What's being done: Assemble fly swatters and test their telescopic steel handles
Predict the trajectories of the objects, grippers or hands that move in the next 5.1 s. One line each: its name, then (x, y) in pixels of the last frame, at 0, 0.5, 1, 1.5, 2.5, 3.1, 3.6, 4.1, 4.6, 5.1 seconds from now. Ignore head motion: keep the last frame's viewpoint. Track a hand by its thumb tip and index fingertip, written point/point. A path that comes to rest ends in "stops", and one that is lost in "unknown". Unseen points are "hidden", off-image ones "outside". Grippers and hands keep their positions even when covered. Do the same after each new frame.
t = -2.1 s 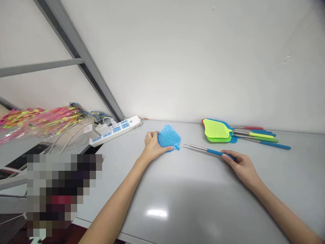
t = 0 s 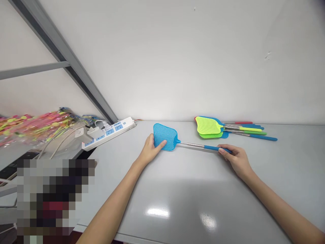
blue mesh swatter head: (166, 137) (165, 137) (173, 138) (167, 136) (166, 136) (165, 139) (165, 140) (167, 141) (168, 144) (169, 159)
telescopic steel handle with blue grip: (206, 147) (207, 147) (202, 152) (207, 144) (208, 144) (206, 148) (206, 148) (209, 150) (213, 151) (216, 165)
left hand: (165, 142)/(160, 141) (165, 142)/(161, 139) (167, 142)/(164, 143) (162, 138)/(165, 133) (161, 137)/(165, 133) (162, 139)/(161, 142) (163, 140)/(162, 141) (165, 142)/(163, 143) (166, 144)/(170, 145) (174, 151)/(175, 153)
right hand: (220, 150)/(217, 148) (220, 149)/(218, 147) (216, 152)/(213, 151) (221, 147)/(219, 146) (221, 147)/(218, 147) (220, 149)/(215, 150) (220, 150)/(214, 150) (221, 150)/(216, 153) (223, 154)/(218, 154) (223, 165)/(226, 174)

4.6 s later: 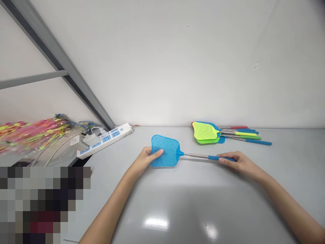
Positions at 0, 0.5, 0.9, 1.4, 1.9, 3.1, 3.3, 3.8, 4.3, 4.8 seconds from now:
blue mesh swatter head: (166, 151) (166, 167) (170, 170) (170, 171) (170, 169) (168, 166) (169, 164) (171, 156) (172, 158) (173, 158)
telescopic steel handle with blue grip: (210, 157) (214, 171) (215, 172) (215, 172) (215, 172) (213, 170) (213, 169) (213, 166) (214, 167) (216, 168)
left hand: (164, 151)/(168, 152) (171, 158)/(173, 159) (175, 162)/(175, 163) (176, 163)/(174, 167) (172, 156)/(173, 160) (165, 149)/(167, 156) (165, 149)/(168, 155) (170, 153)/(171, 151) (173, 157)/(174, 154) (175, 159)/(174, 156)
right hand: (220, 160)/(216, 160) (220, 172)/(224, 180) (218, 171)/(221, 181) (218, 174)/(222, 182) (218, 171)/(219, 180) (219, 160)/(214, 171) (219, 160)/(215, 171) (218, 167)/(217, 175) stops

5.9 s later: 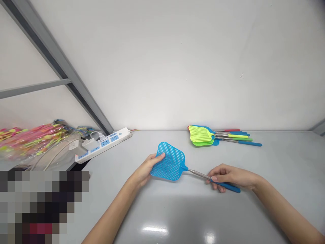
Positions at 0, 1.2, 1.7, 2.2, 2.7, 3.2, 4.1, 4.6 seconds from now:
blue mesh swatter head: (169, 162) (182, 175) (188, 148) (220, 137) (213, 138) (216, 147) (193, 142) (162, 147)
telescopic steel handle with blue grip: (214, 180) (221, 193) (224, 195) (194, 183) (175, 162) (177, 165) (192, 196) (193, 190)
left hand: (165, 155)/(172, 158) (179, 167)/(182, 175) (160, 149)/(176, 156) (195, 187)/(202, 187) (176, 165)/(180, 163) (177, 169)/(183, 162) (195, 192)/(194, 195) (179, 165)/(185, 173)
right hand: (213, 180)/(208, 185) (202, 183)/(204, 194) (203, 165)/(205, 176) (212, 152)/(202, 154) (199, 165)/(191, 169) (202, 161)/(192, 162) (192, 169)/(187, 171) (187, 181)/(181, 186)

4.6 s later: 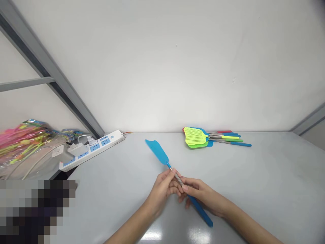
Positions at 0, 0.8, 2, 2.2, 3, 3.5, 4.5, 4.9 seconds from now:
blue mesh swatter head: (158, 152) (165, 159) (163, 160) (162, 159) (159, 155) (158, 154) (156, 151) (154, 151)
telescopic steel handle with blue grip: (189, 195) (203, 209) (204, 209) (204, 209) (202, 207) (201, 207) (200, 206) (199, 205)
left hand: (175, 169)/(181, 177) (181, 172)/(182, 193) (179, 171)/(183, 182) (179, 171)/(182, 181) (173, 166)/(178, 174) (172, 165)/(178, 172) (169, 162)/(174, 172) (167, 162)/(173, 170)
right hand: (184, 186)/(177, 191) (185, 179)/(186, 191) (183, 179)/(187, 196) (183, 178)/(186, 195) (182, 179)/(186, 196) (182, 180)/(187, 197) stops

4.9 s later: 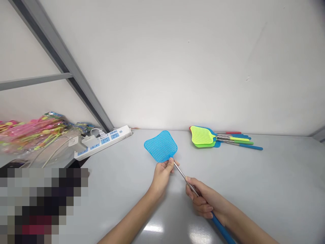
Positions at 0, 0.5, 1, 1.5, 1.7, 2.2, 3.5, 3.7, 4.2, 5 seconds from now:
blue mesh swatter head: (161, 146) (160, 145) (166, 147) (170, 150) (168, 152) (165, 153) (162, 157) stops
telescopic steel handle with blue grip: (204, 203) (202, 202) (198, 204) (200, 198) (199, 199) (197, 199) (193, 204) stops
left hand: (173, 158)/(178, 166) (171, 157)/(176, 165) (174, 159)/(182, 165) (179, 163)/(189, 174) (181, 167)/(190, 179) (181, 171)/(188, 182) (177, 166)/(178, 157) (177, 167)/(178, 157) (178, 166)/(178, 157) (177, 167)/(181, 159)
right hand: (188, 178)/(192, 196) (188, 179)/(192, 197) (190, 184)/(185, 196) (193, 184)/(196, 198) (193, 185)/(196, 199) (191, 185)/(194, 199) (186, 188)/(193, 206) stops

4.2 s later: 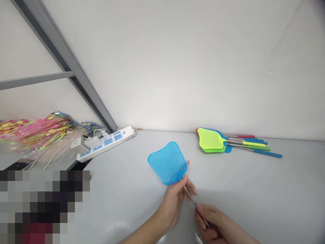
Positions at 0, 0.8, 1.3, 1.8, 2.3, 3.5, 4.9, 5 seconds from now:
blue mesh swatter head: (168, 163) (168, 163) (168, 164) (168, 164) (168, 164) (161, 168) (156, 155) (156, 155)
telescopic steel handle with blue grip: (205, 221) (205, 221) (206, 221) (206, 221) (206, 221) (200, 222) (196, 215) (197, 215)
left hand: (185, 175)/(184, 163) (185, 176)/(189, 165) (185, 176)/(190, 166) (184, 176)/(190, 166) (184, 176)/(191, 168) (183, 176)/(181, 191) (177, 160)/(169, 173) (176, 160)/(170, 171)
right hand: (198, 203)/(203, 225) (197, 202)/(204, 225) (197, 201)/(204, 224) (196, 201)/(203, 222) (196, 203)/(203, 224) (192, 207)/(201, 229) (191, 199)/(196, 217) (191, 199)/(197, 217)

